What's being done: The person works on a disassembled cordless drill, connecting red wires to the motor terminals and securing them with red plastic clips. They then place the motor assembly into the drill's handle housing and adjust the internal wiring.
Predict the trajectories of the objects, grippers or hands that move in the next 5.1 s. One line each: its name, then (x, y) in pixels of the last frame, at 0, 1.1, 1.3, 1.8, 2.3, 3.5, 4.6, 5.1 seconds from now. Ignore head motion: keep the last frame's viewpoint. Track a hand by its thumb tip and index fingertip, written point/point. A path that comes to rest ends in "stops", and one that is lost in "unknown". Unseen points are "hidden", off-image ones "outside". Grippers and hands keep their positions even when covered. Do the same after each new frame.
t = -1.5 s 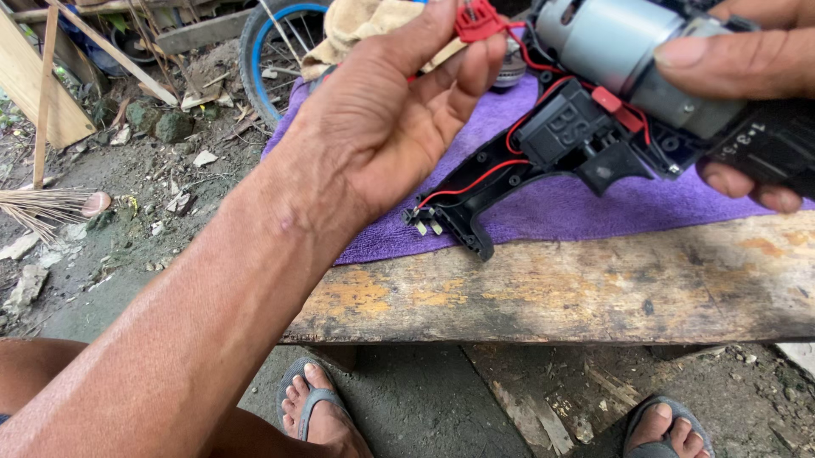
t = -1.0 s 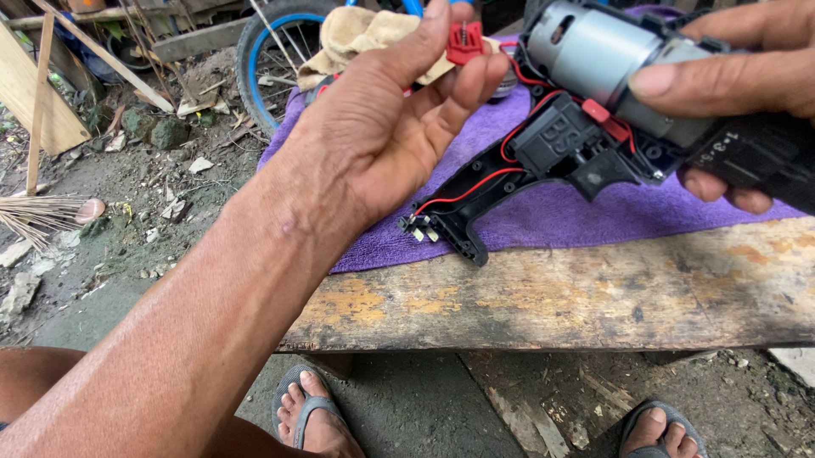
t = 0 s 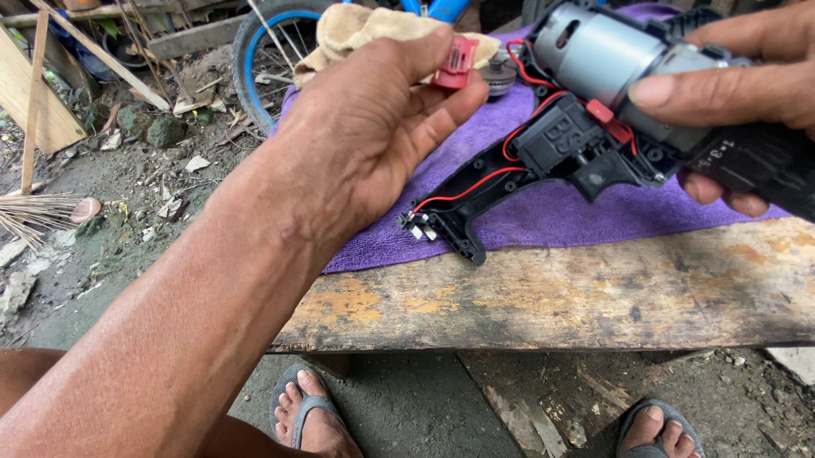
opened cordless drill with silver motor: (592, 120) (587, 121) (585, 121) (584, 148) (582, 155) (559, 187) (567, 193) (556, 192)
small red plastic slider clip: (456, 61) (452, 54) (450, 53) (477, 5) (564, 6) (570, 68) (572, 96) (571, 87)
left hand: (443, 31)/(459, 43) (458, 15)/(475, 28) (464, 15)/(467, 33) outside outside/(577, 12) (568, 55)/(590, 67) (565, 86)/(590, 82) (564, 75)/(582, 76)
right hand: (641, 101)/(651, 105) (644, 104)/(649, 102) (646, 100)/(653, 102) (642, 123)/(625, 131) (619, 131)/(611, 148) (591, 208)/(598, 171) (596, 215)/(633, 177) (595, 226)/(625, 179)

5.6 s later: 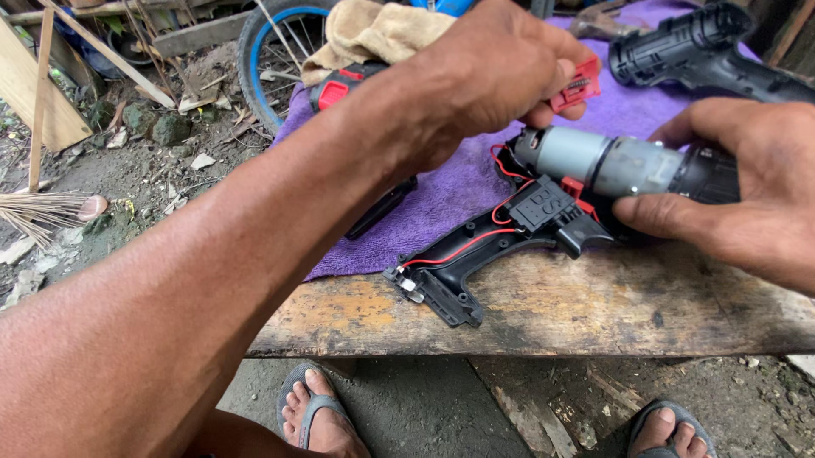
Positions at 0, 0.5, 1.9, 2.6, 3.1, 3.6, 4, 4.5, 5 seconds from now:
opened cordless drill with silver motor: (563, 193) (558, 199) (552, 199) stops
small red plastic slider clip: (576, 85) (615, 106) (617, 137) (605, 140) (608, 141) (600, 146) (603, 146) (601, 144) (604, 114)
left hand: (580, 69)/(606, 67) (607, 100)/(638, 90) (605, 133)/(656, 118) (595, 144)/(612, 143) (597, 146)/(622, 139) (597, 143)/(617, 147) (596, 146)/(616, 146) (595, 143)/(612, 144) (600, 105)/(606, 120)
right hand: (627, 218)/(660, 157) (616, 234)/(652, 159) (614, 240)/(657, 169) (612, 243)/(666, 167) (615, 248)/(673, 167) (610, 248)/(662, 184) (612, 250)/(662, 183) (612, 251)/(657, 169) (617, 248)/(657, 166)

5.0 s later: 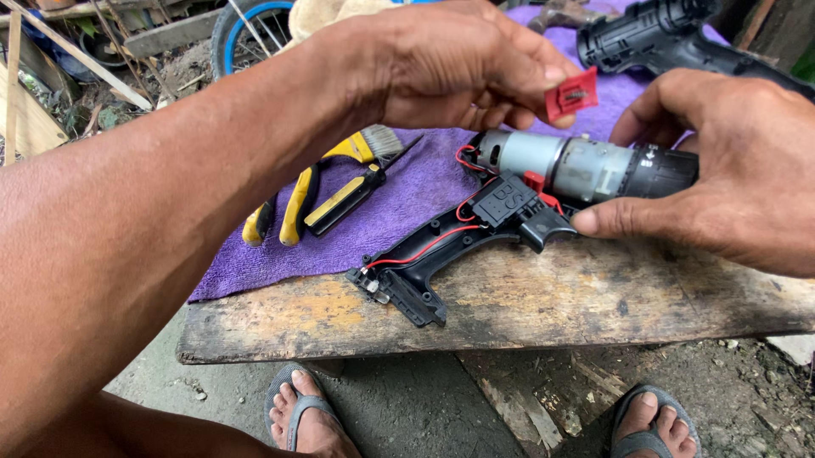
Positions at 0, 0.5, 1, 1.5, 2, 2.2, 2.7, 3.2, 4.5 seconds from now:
small red plastic slider clip: (572, 94) (558, 55) (562, 57) (572, 95) (566, 123) (571, 127) (580, 128) (582, 131) (575, 138)
left hand: (567, 86)/(575, 100) (543, 38)/(546, 66) (546, 44)/(551, 77) (563, 91)/(561, 99) (557, 133)/(574, 127) (558, 137)/(577, 127) (568, 136)/(585, 130) (570, 136)/(591, 129) (567, 135)/(587, 140)
right hand: (594, 232)/(633, 146) (590, 234)/(636, 143) (592, 232)/(639, 140) (591, 234)/(637, 144) (592, 235)/(634, 153) (592, 237)/(634, 157) (590, 235)/(632, 158) (591, 238)/(633, 162) (585, 241)/(627, 177)

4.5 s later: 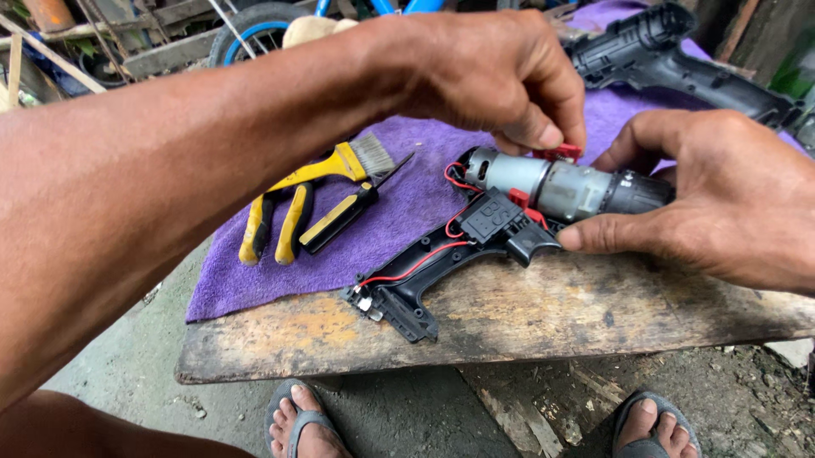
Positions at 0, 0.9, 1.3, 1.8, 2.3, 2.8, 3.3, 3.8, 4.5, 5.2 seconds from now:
small red plastic slider clip: (562, 151) (583, 149) (583, 157) (577, 152) (580, 152) (576, 153) (573, 156) (564, 151) (565, 149) (556, 144)
left hand: (554, 149)/(574, 153) (566, 152)/(588, 151) (564, 159)/(590, 155) (574, 152)/(596, 151) (567, 146)/(563, 133) (561, 144)/(568, 139) (555, 149)/(562, 144) (530, 127)/(550, 112) (551, 225)/(529, 172) (474, 174)/(427, 215)
right hand: (575, 250)/(614, 187) (573, 244)/(608, 192) (565, 245)/(595, 193) (573, 241)/(597, 158) (580, 238)/(597, 173) (573, 230)/(596, 169) (569, 228)/(586, 176) (571, 227)/(593, 177) (572, 225)/(593, 174) (565, 229)/(575, 173)

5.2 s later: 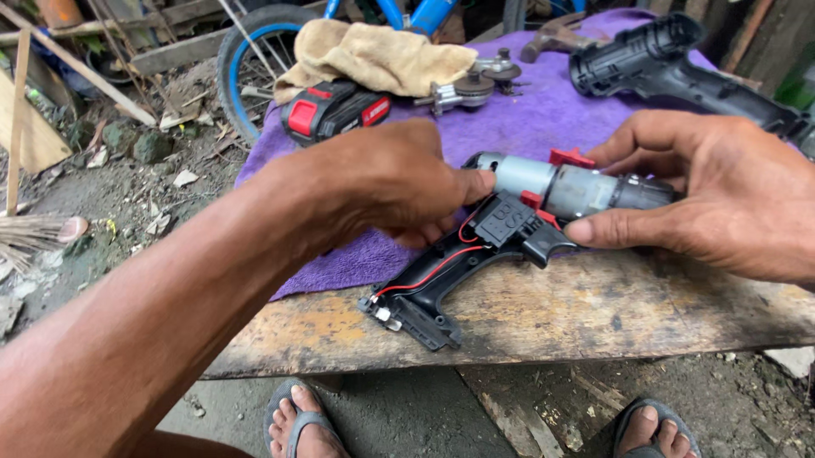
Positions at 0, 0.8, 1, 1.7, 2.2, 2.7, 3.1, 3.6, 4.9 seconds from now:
opened cordless drill with silver motor: (523, 207) (535, 158) (520, 155) (527, 170) (528, 166) (536, 168) (537, 166) (545, 167) (564, 170)
small red plastic slider clip: (572, 158) (602, 92) (615, 66) (620, 59) (613, 51) (614, 53) (608, 52) (619, 72) (616, 91)
left hand: (493, 184)/(444, 222) (526, 115)/(531, 154) (563, 74)/(554, 79) (517, 54)/(504, 49) (468, 36)/(500, 46) (488, 32)/(514, 52) (543, 43)/(515, 42) (572, 63)/(531, 48) (597, 42)/(572, 92)
right hand: (578, 242)/(590, 187) (590, 193)/(631, 103) (588, 194)/(622, 90) (590, 199)/(590, 114) (593, 188)/(599, 100) (596, 179)/(608, 84) (609, 174)/(625, 77) (614, 166)/(637, 73) (646, 106)/(602, 129)

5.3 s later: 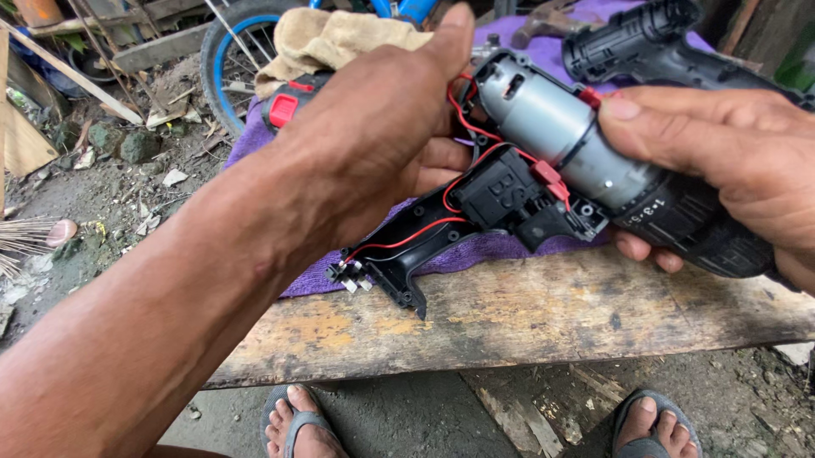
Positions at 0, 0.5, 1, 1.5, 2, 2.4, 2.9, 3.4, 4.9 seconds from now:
opened cordless drill with silver motor: (532, 176) (534, 185) (526, 191) (523, 190) (532, 188) (533, 186) (532, 183) (531, 184) (554, 190)
small red plastic slider clip: (592, 97) (587, 120) (572, 132) (568, 134) (578, 129) (578, 128) (577, 131) (589, 139) (613, 127)
left hand: (455, 12)/(453, 64) (457, 83)/(457, 124) (456, 117)/(459, 126) (456, 119)/(464, 118) (443, 133)/(469, 94) (464, 138)/(474, 104) (463, 149)/(466, 120) (459, 157)/(465, 126) (468, 137)/(464, 123)
right hand: (624, 118)/(579, 140) (610, 132)/(572, 157) (578, 140)/(546, 189) (593, 145)/(556, 206) (597, 139)/(554, 192) (592, 136)/(554, 180) (600, 138)/(572, 166) (609, 126)/(580, 175) (629, 154)/(584, 159)

